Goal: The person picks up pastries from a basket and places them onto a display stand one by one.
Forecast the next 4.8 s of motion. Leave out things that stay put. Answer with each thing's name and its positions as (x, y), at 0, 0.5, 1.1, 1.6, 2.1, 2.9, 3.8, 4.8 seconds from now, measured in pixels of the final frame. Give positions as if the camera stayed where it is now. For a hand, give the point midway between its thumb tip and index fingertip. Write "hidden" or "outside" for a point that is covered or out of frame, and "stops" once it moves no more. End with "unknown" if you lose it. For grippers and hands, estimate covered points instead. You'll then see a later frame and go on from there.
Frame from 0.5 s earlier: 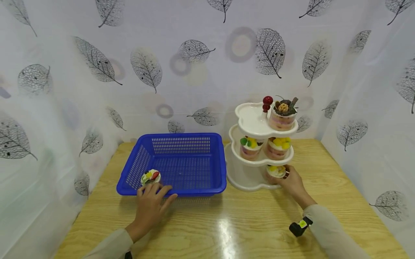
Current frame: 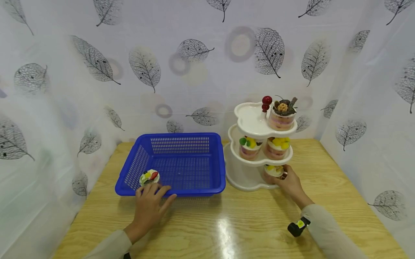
dessert cup with cream and red strawberry slice: (150, 178) (150, 178) (150, 178) (150, 178) (150, 178) (149, 178) (153, 179) (176, 164)
right hand: (275, 170) (277, 179) (236, 180) (193, 164) (168, 172) (154, 177) (155, 180) (177, 165)

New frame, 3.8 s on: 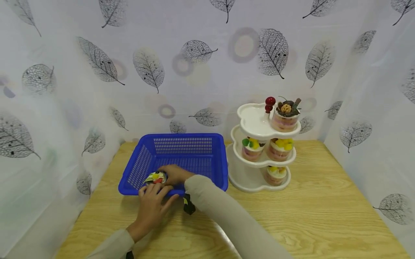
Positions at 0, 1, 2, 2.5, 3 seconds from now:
dessert cup with cream and red strawberry slice: (156, 179) (178, 164) (235, 172) (246, 181) (251, 178)
right hand: (158, 180) (179, 165) (235, 170) (246, 180) (251, 176)

